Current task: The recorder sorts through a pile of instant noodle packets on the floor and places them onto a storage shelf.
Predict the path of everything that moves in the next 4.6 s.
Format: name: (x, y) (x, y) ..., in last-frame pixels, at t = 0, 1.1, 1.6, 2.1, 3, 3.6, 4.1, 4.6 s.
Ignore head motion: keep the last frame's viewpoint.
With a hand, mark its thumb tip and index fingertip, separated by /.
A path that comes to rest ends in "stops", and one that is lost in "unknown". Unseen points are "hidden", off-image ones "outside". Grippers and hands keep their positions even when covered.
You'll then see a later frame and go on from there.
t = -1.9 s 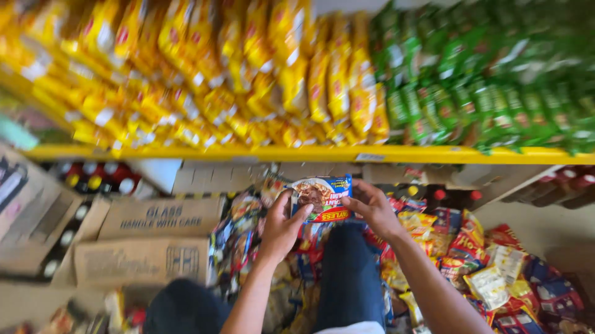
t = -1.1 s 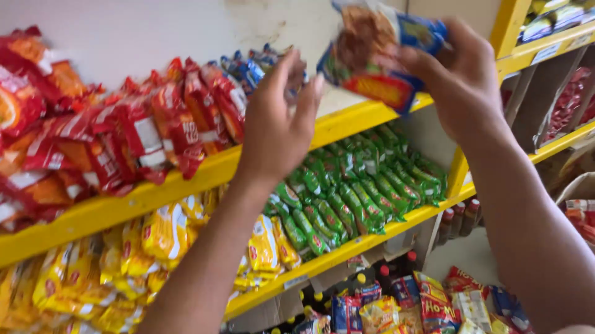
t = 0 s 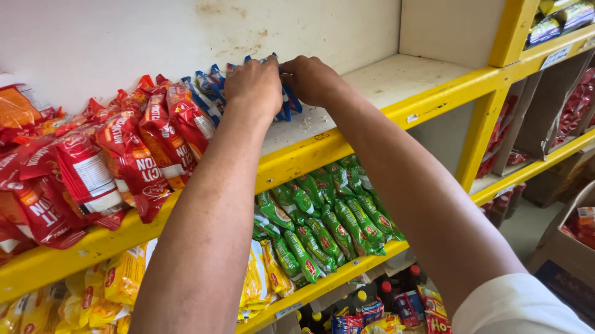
blue Payless noodle packet: hidden hidden hidden hidden hidden outside outside (406, 297)
left hand: (267, 85)/(269, 63) (267, 92)/(262, 67) (289, 138)/(288, 123) (317, 294)/(309, 273) outside outside outside (391, 303)/(385, 289)
right hand: (284, 79)/(279, 76) (295, 68)/(291, 69) (318, 79)/(327, 92) unknown

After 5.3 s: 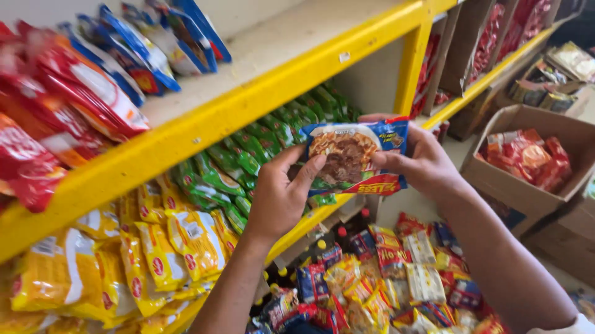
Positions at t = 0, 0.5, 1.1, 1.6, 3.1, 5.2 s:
blue Payless noodle packet: (200, 32) (200, 32) (180, 48) (183, 48) hidden hidden
blue Payless noodle packet: (355, 158) (236, 2) (211, 40) (213, 42) hidden hidden
left hand: (323, 158)/(321, 153) (199, 18)/outside (178, 54)/(176, 39) (200, 47)/(176, 32) (364, 306)/(363, 296) unknown
right hand: (373, 157)/(365, 125) outside (206, 39)/(210, 29) (210, 39)/(205, 14) (394, 293)/(394, 281) outside

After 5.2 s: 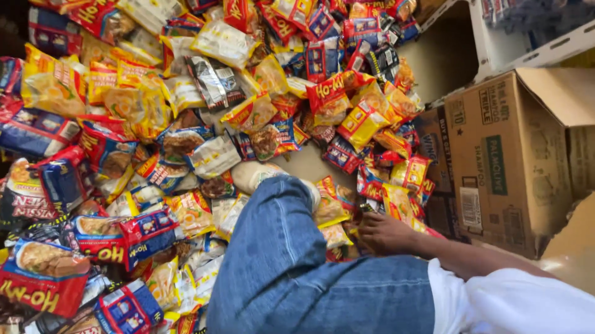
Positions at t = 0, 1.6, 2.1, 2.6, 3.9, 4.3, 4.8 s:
blue Payless noodle packet: hidden hidden hidden hidden (93, 121) outside hidden
right hand: (371, 249)/(365, 240) (414, 253)/(405, 243) (356, 172)/(350, 167) (289, 147)/(273, 144) (100, 66)/(91, 75) outside unknown

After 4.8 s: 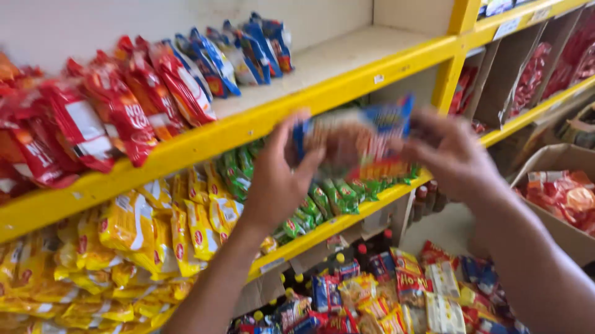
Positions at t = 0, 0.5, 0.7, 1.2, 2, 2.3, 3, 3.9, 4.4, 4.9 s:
blue Payless noodle packet: (355, 142) (289, 38) (290, 50) (293, 54) hidden hidden hidden hidden hidden hidden
left hand: (321, 150)/(306, 113) (270, 51)/(266, 20) (264, 50)/(263, 26) (266, 56)/(268, 13) unknown
right hand: (393, 142)/(388, 120) (292, 37)/(308, 26) (284, 40)/(296, 44) (296, 45)/(298, 34) unknown

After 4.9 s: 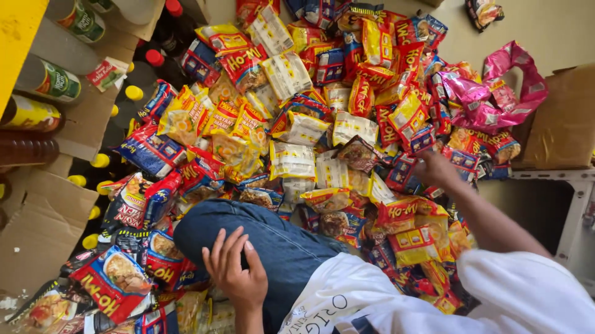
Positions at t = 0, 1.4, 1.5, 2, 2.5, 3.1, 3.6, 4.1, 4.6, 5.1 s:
red Ho-Mi noodle packet: hidden (311, 191) (307, 188) (275, 168) (58, 137) hidden hidden hidden hidden hidden
left hand: (248, 243)/(247, 236) (296, 211)/(280, 181) (296, 212)/(282, 183) (251, 202)/(231, 163) (26, 216)/outside unknown
right hand: (413, 168)/(415, 161) (338, 197)/(326, 184) (335, 193)/(323, 182) (313, 167)/(299, 153) (191, 115)/(162, 78) unknown

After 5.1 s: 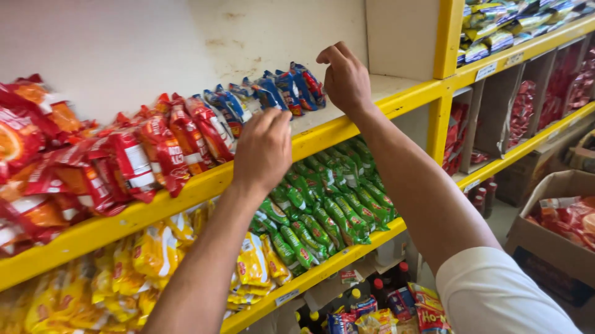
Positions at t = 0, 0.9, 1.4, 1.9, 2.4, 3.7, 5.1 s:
left hand: (288, 126)/(288, 113) outside outside outside outside outside outside
right hand: (334, 64)/(322, 61) (446, 304)/(439, 290) outside outside outside outside outside

